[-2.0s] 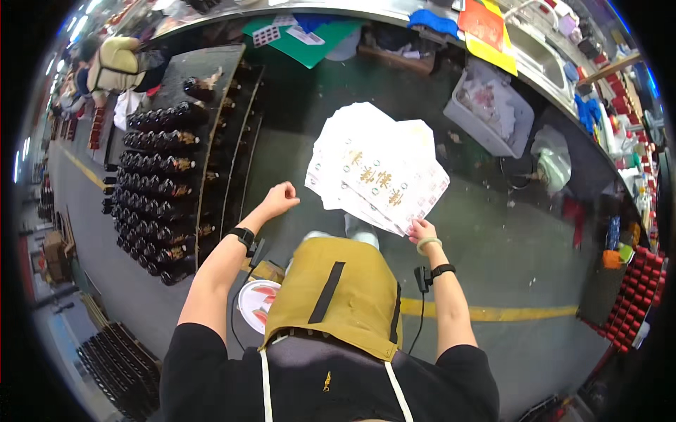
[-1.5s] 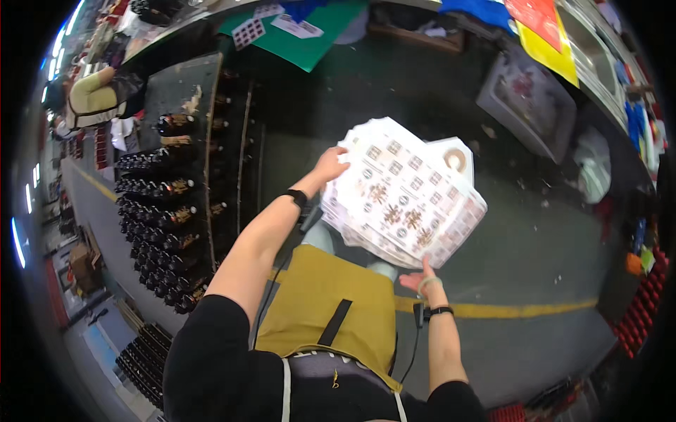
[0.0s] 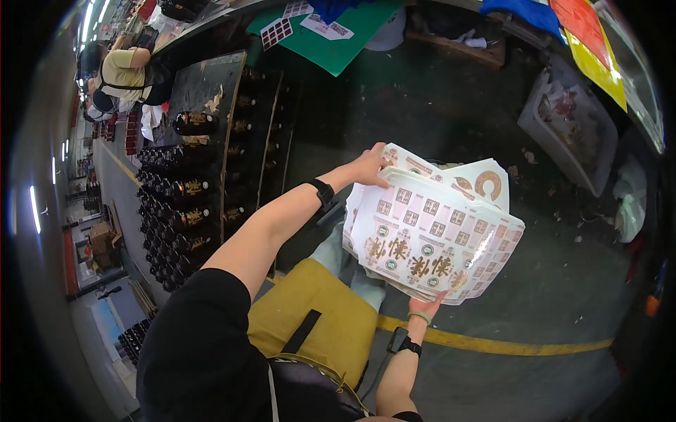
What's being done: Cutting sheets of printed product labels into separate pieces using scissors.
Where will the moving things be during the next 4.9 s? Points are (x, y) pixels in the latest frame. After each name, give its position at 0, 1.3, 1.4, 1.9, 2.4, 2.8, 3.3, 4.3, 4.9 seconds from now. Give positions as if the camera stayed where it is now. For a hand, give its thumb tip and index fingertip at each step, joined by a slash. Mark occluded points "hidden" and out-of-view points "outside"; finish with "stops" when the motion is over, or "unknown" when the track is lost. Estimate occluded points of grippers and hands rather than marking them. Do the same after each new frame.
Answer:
stack of printed label sheets: (431, 226) (423, 232) (419, 227) (424, 229) (397, 218) (281, 137) (286, 97) (383, 100) (392, 118)
thin bunch of gold-printed label sheets: (433, 234) (419, 239) (413, 233) (419, 237) (396, 226) (291, 151) (303, 110) (379, 113) (386, 127)
left hand: (385, 187)/(383, 171) (347, 232)/(348, 219) (345, 231)/(348, 220) (345, 228)/(348, 217) (302, 211)/(311, 198) (205, 155)/(218, 143) (216, 147)/(221, 139) (266, 164)/(266, 150) (283, 167)/(287, 158)
right hand: (447, 291)/(439, 276) (490, 251)/(487, 256) (485, 253)/(489, 253) (483, 267)/(486, 258) (477, 277)/(483, 272) (397, 176)/(406, 184) (372, 74)/(389, 86) (464, 90)/(465, 88) (471, 106)/(495, 95)

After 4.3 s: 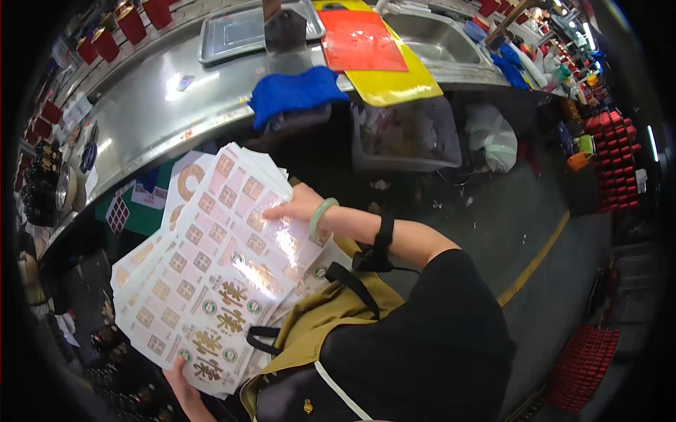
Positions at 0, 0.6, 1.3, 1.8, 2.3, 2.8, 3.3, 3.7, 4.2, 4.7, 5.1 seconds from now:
stack of printed label sheets: (217, 269) (234, 268) (238, 261) (240, 258) (244, 254) (246, 258) (240, 280) (249, 295) (261, 295) (263, 291) (300, 271)
thin bunch of gold-printed label sheets: (222, 274) (234, 273) (241, 264) (247, 263) (250, 258) (254, 260) (247, 282) (258, 297) hidden hidden hidden
left hand: (181, 356)/(171, 341) (191, 344)/(188, 331) (200, 271)/(172, 232) (204, 276)/(181, 235) (210, 259)/(193, 230) (215, 250)/(204, 210) (211, 264)/(203, 247) (204, 267)/(195, 253) (215, 253)/(206, 238) (220, 241)/(211, 225) (218, 239)/(209, 222)
right hand: (269, 215)/(272, 204) (284, 218)/(302, 184) (292, 222)/(301, 195) (325, 165)/(328, 144) (361, 113)/(363, 103) (414, 75)/(416, 76) (420, 57)/(420, 58) (417, 73)/(418, 73) (418, 65)/(420, 62) (419, 68)/(420, 62) (420, 71)/(418, 70)

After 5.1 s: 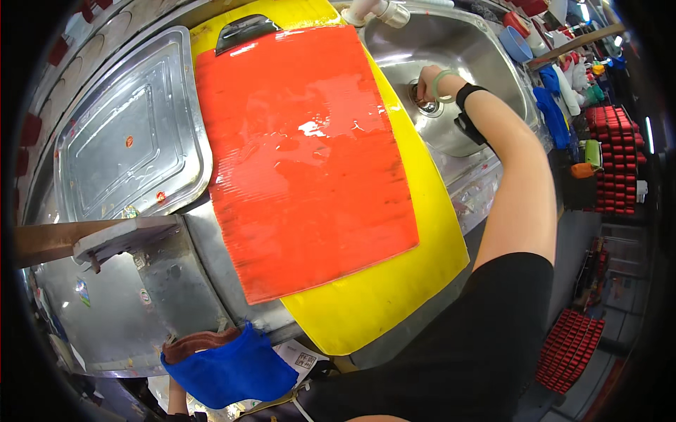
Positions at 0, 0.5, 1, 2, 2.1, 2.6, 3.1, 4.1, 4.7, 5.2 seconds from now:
stack of printed label sheets: (290, 369) (230, 399) (240, 319) (223, 322) (225, 322) (226, 328) (229, 335) (229, 337) (232, 338) (231, 347)
thin bunch of gold-printed label sheets: hidden hidden (253, 339) (240, 358) (240, 359) (238, 377) (240, 384) (241, 388) (238, 386) (238, 396)
left hand: (206, 356)/(190, 334) (211, 359)/(191, 335) (215, 338)/(203, 332) (214, 367)/(188, 347) (214, 369)/(186, 351) (212, 384)/(182, 367) (217, 388)/(179, 369) (221, 390)/(183, 372) (215, 389)/(175, 369) (217, 398)/(178, 380)
right hand: (429, 100)/(425, 98) (430, 98)/(429, 92) (433, 24)/(426, 23) (517, 116)/(517, 104) (485, 299)/(483, 298) outside (366, 343)/(366, 321) (367, 303)/(369, 301) (361, 309)/(361, 316) (260, 333)/(257, 316)

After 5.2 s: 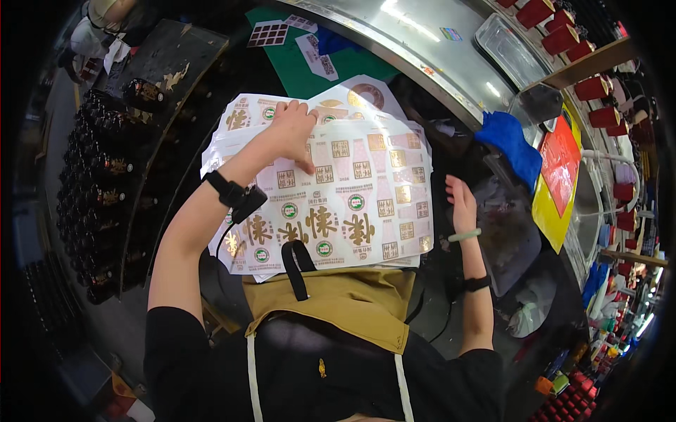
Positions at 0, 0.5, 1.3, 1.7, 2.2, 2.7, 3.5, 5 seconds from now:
stack of printed label sheets: (325, 181) (314, 158) stops
thin bunch of gold-printed label sheets: (325, 195) (324, 196) (320, 200) (302, 197) (296, 198) (301, 194) (313, 195) (309, 193)
left hand: (308, 171)/(310, 120) (305, 148)/(315, 127) (300, 158)/(317, 134) (202, 165)/(208, 147) (220, 201)/(219, 179) (212, 178)/(202, 156) (213, 181)/(204, 158) (213, 195)/(209, 169)
right hand: (457, 182)/(448, 179) (426, 163)/(430, 157) (379, 154)/(372, 132) (385, 151)/(377, 132) (382, 139)/(371, 122) (357, 143)/(354, 124) (436, 186)/(432, 185) (431, 187)/(430, 184)

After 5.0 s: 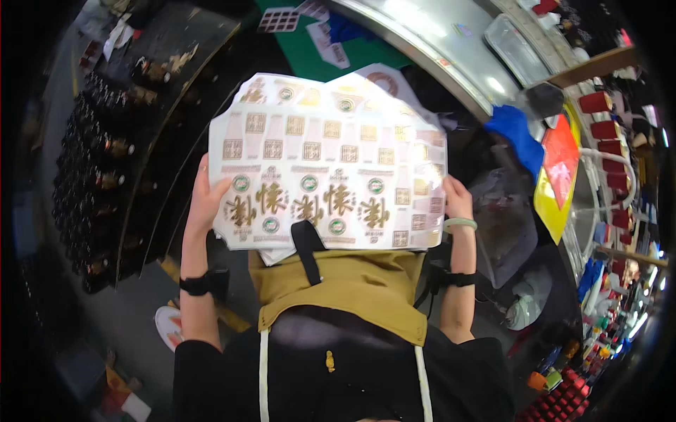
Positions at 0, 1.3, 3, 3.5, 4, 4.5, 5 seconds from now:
thin bunch of gold-printed label sheets: (327, 179) (334, 180) (310, 180) (317, 264) (319, 208) (315, 171) (314, 160)
left hand: (227, 180)/(222, 153) (242, 188)/(231, 166) (241, 189)/(226, 184) (260, 286)/(257, 268) (238, 238)/(236, 225) (241, 200)/(237, 184) (243, 201)/(238, 187)
right hand: (443, 178)/(440, 175) (470, 175)/(445, 176) (316, 144)/(323, 114) (371, 253)/(349, 240) (440, 168)/(442, 151) (329, 6)/outside outside

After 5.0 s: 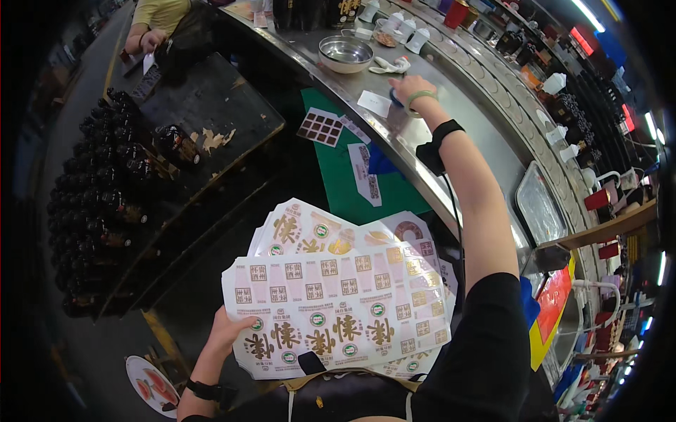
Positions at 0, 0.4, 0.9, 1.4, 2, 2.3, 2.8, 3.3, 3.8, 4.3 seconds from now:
thin bunch of gold-printed label sheets: (336, 311) (337, 312) (337, 312) (337, 312) (337, 312) (337, 312) (326, 324) (320, 330) (326, 327) (324, 332)
blue-handled scissors: (397, 96) (435, 115) (445, 255) (450, 280) (445, 284) (448, 306) (464, 330) (464, 309) (450, 315) (449, 315)
small white paper slip: (374, 102) (374, 102) (374, 103) (340, 82) (240, 124) stops
left hand: (257, 322)/(252, 304) (247, 313)/(225, 281) (372, 103)/(355, 84) (340, 88)/(327, 81) (257, 140)/(254, 138) (248, 226)/(244, 213) (236, 302)/(230, 291) (237, 322)/(231, 315) (231, 305)/(234, 299) (253, 289)/(248, 266)
right hand: (388, 81)/(400, 85) (431, 117)/(439, 123) (424, 266)/(432, 259) (432, 288)/(438, 286) (427, 293)/(434, 290) (435, 310)/(442, 303) (452, 329)/(458, 324) (454, 306)/(463, 303) (442, 309)/(452, 308) (439, 309)/(450, 309)

